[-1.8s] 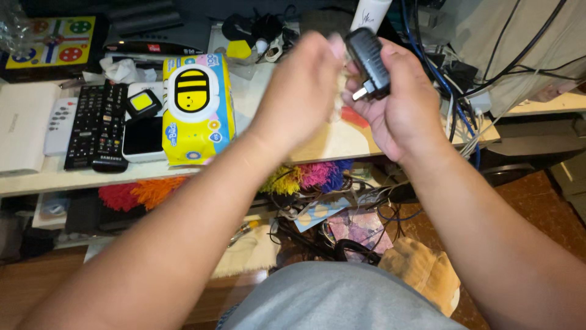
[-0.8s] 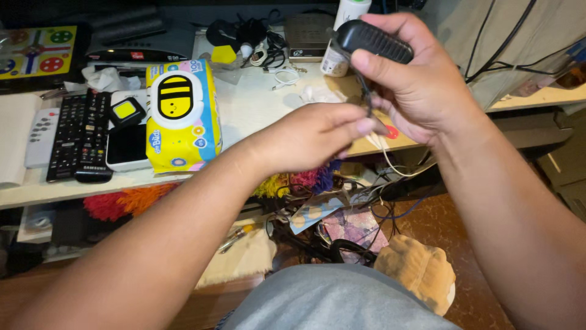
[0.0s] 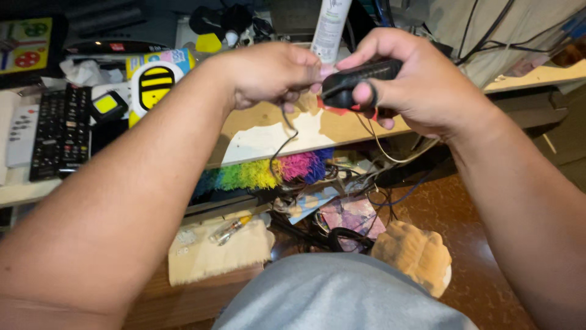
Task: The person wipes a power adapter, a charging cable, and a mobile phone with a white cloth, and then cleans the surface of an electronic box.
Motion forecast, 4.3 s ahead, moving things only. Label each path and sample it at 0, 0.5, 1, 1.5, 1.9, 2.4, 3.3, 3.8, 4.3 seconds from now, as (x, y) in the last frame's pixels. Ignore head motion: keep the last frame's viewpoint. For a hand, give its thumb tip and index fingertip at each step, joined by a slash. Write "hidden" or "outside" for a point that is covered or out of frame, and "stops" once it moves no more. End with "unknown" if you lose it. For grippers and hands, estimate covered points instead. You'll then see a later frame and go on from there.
black rounded power adapter with cord: (361, 81) (387, 60) (366, 71) (372, 58) (376, 90) (364, 51) (360, 70) (356, 75) (369, 69)
left hand: (331, 72)/(318, 91) (376, 29)/(356, 64) (340, 91)/(352, 91) (374, 117)/(372, 128) (367, 70)/(341, 80) (339, 101)/(343, 119) (350, 74)/(327, 48) (348, 80)/(346, 58) (354, 84)/(350, 71)
right hand: (354, 89)/(352, 66) (348, 65)/(375, 50) (388, 55)/(381, 54) (382, 44)/(389, 53) (353, 112)/(381, 78) (377, 22)/(364, 42) (378, 21)/(346, 62) (359, 48)/(344, 56) (381, 56)/(372, 32)

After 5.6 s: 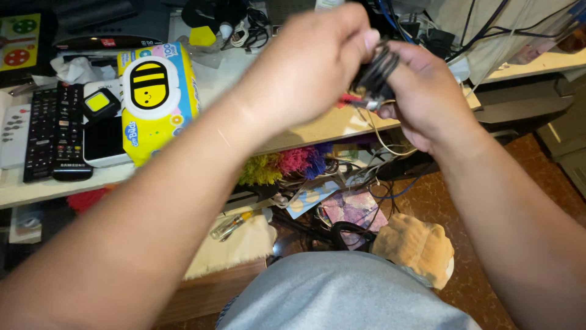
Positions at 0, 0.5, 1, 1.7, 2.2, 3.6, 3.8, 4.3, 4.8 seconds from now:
black rounded power adapter with cord: (374, 73) (371, 60) (358, 95) (365, 72) (361, 73) (353, 63) (354, 60) (349, 59) (341, 60)
left hand: (381, 38)/(358, 51) (333, 90)/(329, 96) (340, 51)/(333, 42) (347, 55)/(354, 29) (348, 53)/(337, 52) (326, 68)/(326, 5) (324, 65)/(320, 2) (319, 69)/(307, 20) (325, 64)/(315, 18)
right hand: (370, 53)/(359, 60) (407, 20)/(369, 55) (357, 94)/(344, 73) (348, 80)/(357, 51) (350, 86)/(350, 53) (342, 81)/(356, 46) (343, 65)/(361, 24) (341, 62)/(351, 18) (341, 46)/(352, 19)

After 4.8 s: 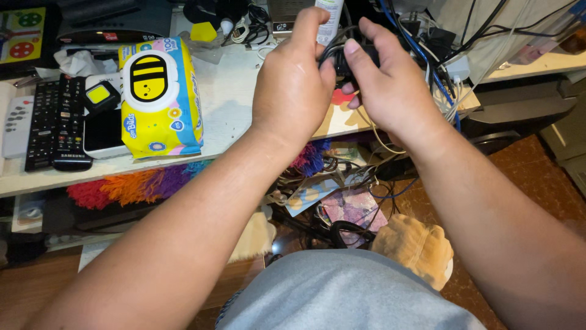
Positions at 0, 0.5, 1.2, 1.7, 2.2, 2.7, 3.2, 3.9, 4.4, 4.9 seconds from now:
black rounded power adapter with cord: (346, 60) (347, 62) (353, 71) (348, 80) (348, 61) (324, 50) (288, 38) (203, 10) (193, 2) outside
left hand: (331, 64)/(321, 19) (316, 61)/(316, 50) (329, 88)/(322, 55) (324, 73)/(324, 61) (344, 81)/(321, 76) (331, 86)/(318, 91) (293, 84)/(265, 71) (202, 33)/(182, 12) (183, 35)/(162, 3) (185, 27)/(165, 1)
right hand: (347, 46)/(358, 21) (339, 57)/(354, 25) (349, 68)/(340, 42) (351, 59)/(343, 39) (362, 41)/(348, 32) (340, 46)/(346, 24) (320, 26)/(310, 19) (240, 19)/(238, 8) (217, 2)/(223, 2) outside

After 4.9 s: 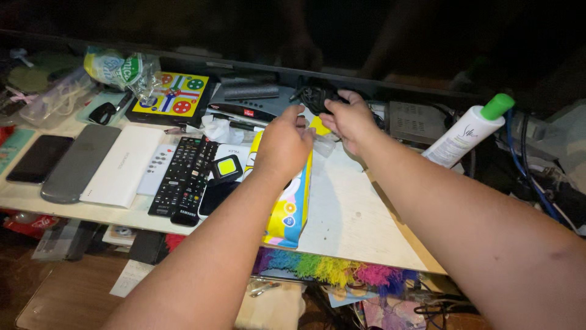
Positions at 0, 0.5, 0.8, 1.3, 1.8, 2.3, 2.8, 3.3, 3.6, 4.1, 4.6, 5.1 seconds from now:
black rounded power adapter with cord: (316, 96) (321, 110) stops
black rectangular power adapter with cord: hidden (352, 110) (351, 109) (358, 106) (371, 150) (354, 175) (359, 198) (348, 193) (365, 207) (378, 226) stops
white cloth wipe: (393, 206) (393, 206) (393, 206) (393, 206) (393, 206) (393, 206) (397, 197) (368, 204) (387, 195) (383, 220) (395, 229) (387, 222)
left hand: (312, 133)/(303, 109) (304, 133)/(303, 116) (309, 137)/(306, 121) (313, 137)/(308, 124) (327, 136)/(321, 119) (363, 184)/(350, 170) (348, 184)/(351, 187) (363, 214)/(354, 175) (363, 228)/(366, 185) (375, 245)/(377, 200) stops
right hand: (329, 103)/(338, 95) (357, 121)/(365, 104) (342, 122)/(368, 100) (350, 112)/(380, 103) (368, 161)/(402, 132) (400, 192)/(416, 171) (407, 217)/(411, 193) (370, 224)/(377, 206) (380, 210)/(390, 191) (391, 231)/(381, 219) (404, 230)/(394, 228) (386, 216)/(396, 230)

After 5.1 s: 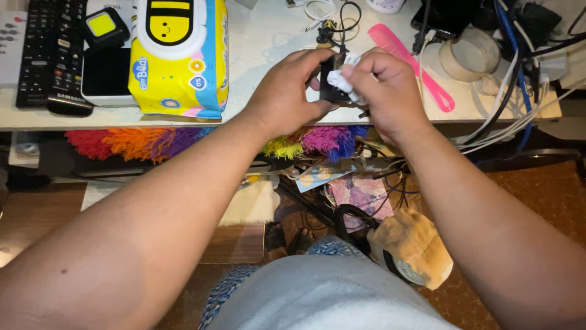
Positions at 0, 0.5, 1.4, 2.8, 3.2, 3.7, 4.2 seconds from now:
black rectangular power adapter with cord: (334, 79) (338, 82) (335, 80) outside (581, 115) outside outside
white cloth wipe: (344, 77) (358, 67) (360, 70) hidden outside hidden hidden
left hand: (330, 106)/(331, 51) (336, 108)/(326, 50) (336, 110)/(324, 50) outside (571, 196)/outside outside outside
right hand: (341, 66)/(353, 82) (345, 61)/(352, 57) (347, 61)/(355, 54) outside outside outside outside

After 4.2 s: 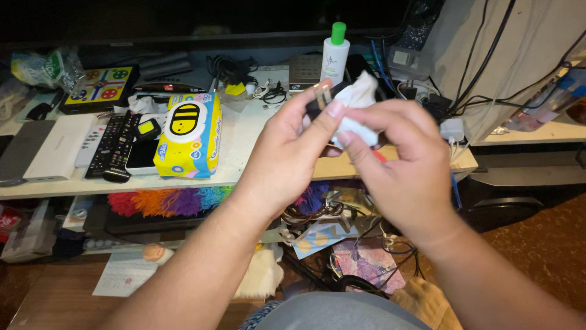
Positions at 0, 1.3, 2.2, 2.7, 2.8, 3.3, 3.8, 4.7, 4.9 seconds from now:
black rectangular power adapter with cord: (331, 105) (329, 114) (318, 114) (326, 111) (324, 95) (337, 120) (347, 105) (329, 105) (328, 105)
white cloth wipe: (357, 110) (358, 94) (353, 103) (351, 98) (343, 103) (359, 105) (385, 94) (351, 127) (366, 125)
left hand: (340, 112)/(342, 85) (346, 122)/(340, 85) (344, 112)/(349, 88) (333, 111)/(343, 74) (327, 109)/(337, 74) (334, 123)/(342, 89) (357, 144)/(348, 78) (356, 135)/(333, 74) (350, 137)/(328, 81)
right hand: (350, 139)/(358, 118) (365, 124)/(354, 106) (368, 124)/(370, 92) (342, 123)/(347, 100) (337, 143)/(341, 119) (356, 89)/(359, 75) (402, 67)/(391, 75) (351, 139)/(360, 129) (364, 128)/(369, 115)

